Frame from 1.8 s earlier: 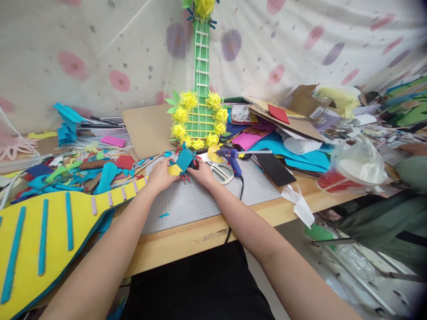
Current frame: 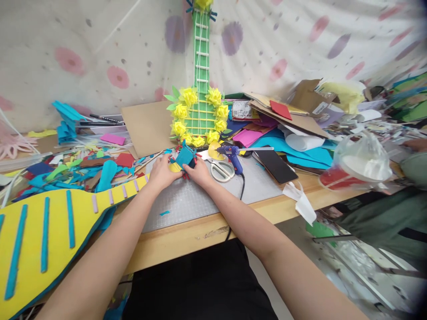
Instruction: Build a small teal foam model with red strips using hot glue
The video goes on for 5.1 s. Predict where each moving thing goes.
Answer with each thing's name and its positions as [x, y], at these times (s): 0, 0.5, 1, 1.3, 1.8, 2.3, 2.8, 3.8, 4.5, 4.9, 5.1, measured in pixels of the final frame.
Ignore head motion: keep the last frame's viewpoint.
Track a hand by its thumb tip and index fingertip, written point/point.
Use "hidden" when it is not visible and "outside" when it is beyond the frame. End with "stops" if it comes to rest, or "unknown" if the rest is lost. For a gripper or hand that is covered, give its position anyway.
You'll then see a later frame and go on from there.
left hand: [182, 172]/[173, 156] [179, 166]/[172, 154] [181, 160]/[178, 151] [188, 164]/[184, 151] [189, 163]/[184, 154] [189, 162]/[185, 155] [190, 160]/[185, 155] [186, 161]/[182, 157] stops
right hand: [184, 164]/[187, 159] [184, 164]/[187, 160] [186, 165]/[190, 159] [186, 165]/[189, 159] [189, 169]/[187, 160] [189, 168]/[187, 163] [193, 156]/[194, 146] [189, 156]/[188, 153] stops

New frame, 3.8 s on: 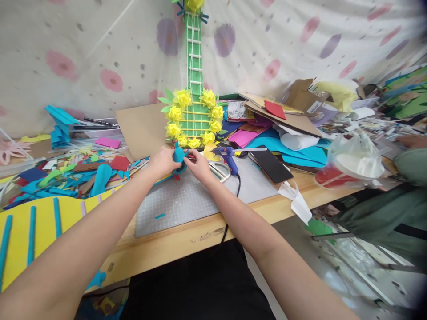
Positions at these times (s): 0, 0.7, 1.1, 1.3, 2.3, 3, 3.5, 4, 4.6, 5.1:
left hand: [181, 164]/[177, 159] [179, 165]/[176, 158] [180, 167]/[176, 157] [180, 167]/[176, 157] [166, 179]/[160, 152] [172, 166]/[166, 148] [159, 163]/[159, 152] [156, 175]/[156, 158] [166, 170]/[160, 153] [160, 172]/[157, 165]
right hand: [183, 159]/[183, 155] [182, 160]/[179, 155] [183, 160]/[181, 155] [183, 160]/[181, 156] [186, 163]/[190, 155] [187, 171]/[189, 159] [195, 169]/[192, 162] [195, 168]/[193, 170] [195, 170]/[192, 170] [192, 171]/[192, 174]

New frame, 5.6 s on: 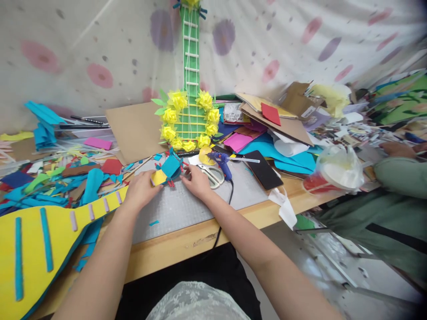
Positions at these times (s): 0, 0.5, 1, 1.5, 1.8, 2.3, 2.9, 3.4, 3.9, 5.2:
small teal foam model with red strips: [171, 166] [171, 164] [177, 162] stops
yellow foam lute with teal stripes: [47, 240] [44, 249] [39, 250] [38, 248] [39, 249] [40, 248] [40, 248] [39, 249] [40, 248] [62, 239]
left hand: [161, 184]/[155, 171] [159, 183]/[154, 164] [148, 178]/[146, 165] [159, 175]/[159, 159] [154, 173]/[156, 161] [170, 180]/[174, 173] [169, 180]/[173, 172] [154, 169]/[152, 161] [158, 180]/[150, 170] [170, 181]/[162, 171]
right hand: [181, 177]/[183, 170] [178, 172]/[179, 166] [185, 166]/[185, 162] [187, 168]/[189, 158] [187, 169]/[187, 166] [186, 169]/[183, 168] [177, 167]/[177, 173] [175, 167]/[177, 177] [189, 160]/[186, 161] [177, 150]/[177, 147]

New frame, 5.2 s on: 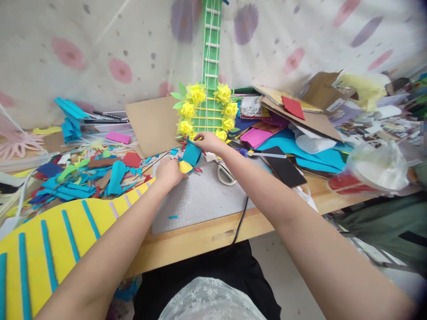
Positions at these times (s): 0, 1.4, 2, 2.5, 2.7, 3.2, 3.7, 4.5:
yellow foam lute with teal stripes: [91, 225] [95, 223] [96, 223] [96, 223] [95, 223] [96, 221] stops
left hand: [187, 175]/[178, 165] [187, 172]/[177, 155] [187, 172]/[176, 157] [187, 173]/[175, 156] [187, 173]/[175, 157] [187, 172]/[176, 157] [187, 173]/[176, 157] [189, 172]/[182, 149]
right hand: [194, 144]/[193, 141] [200, 160]/[200, 157] [201, 159]/[201, 162] [195, 159]/[195, 168] [194, 159]/[196, 169] [194, 159]/[197, 168] [190, 159]/[193, 167] [192, 157]/[197, 172]

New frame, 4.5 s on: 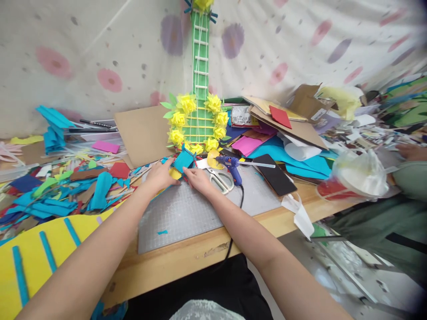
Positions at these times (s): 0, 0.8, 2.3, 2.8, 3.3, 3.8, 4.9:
yellow foam lute with teal stripes: [77, 240] [76, 241] [79, 245] stops
left hand: [180, 182]/[174, 158] [179, 182]/[174, 160] [178, 183]/[168, 168] [177, 182]/[168, 167] [177, 181]/[172, 175] [179, 179]/[175, 174] [180, 180]/[173, 172]
right hand: [184, 168]/[189, 183] [184, 170]/[185, 175] [197, 176]/[194, 178] [191, 171]/[195, 160] [192, 174]/[194, 161] [193, 175]/[194, 161] [196, 176]/[196, 171]

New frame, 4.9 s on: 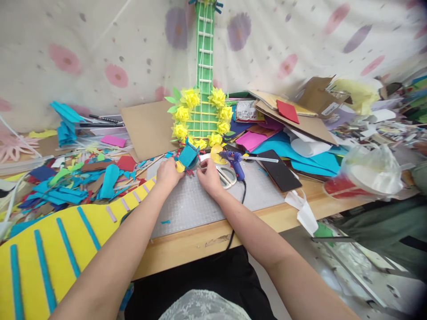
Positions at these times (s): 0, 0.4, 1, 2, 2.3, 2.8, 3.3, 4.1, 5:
right hand: [199, 170]/[199, 165] [193, 177]/[186, 164] [191, 174]/[194, 172] [188, 162]/[186, 168] [189, 163]/[186, 166] [191, 166]/[185, 163] [190, 166]/[185, 164] [189, 170]/[184, 162] [189, 162]/[190, 165]

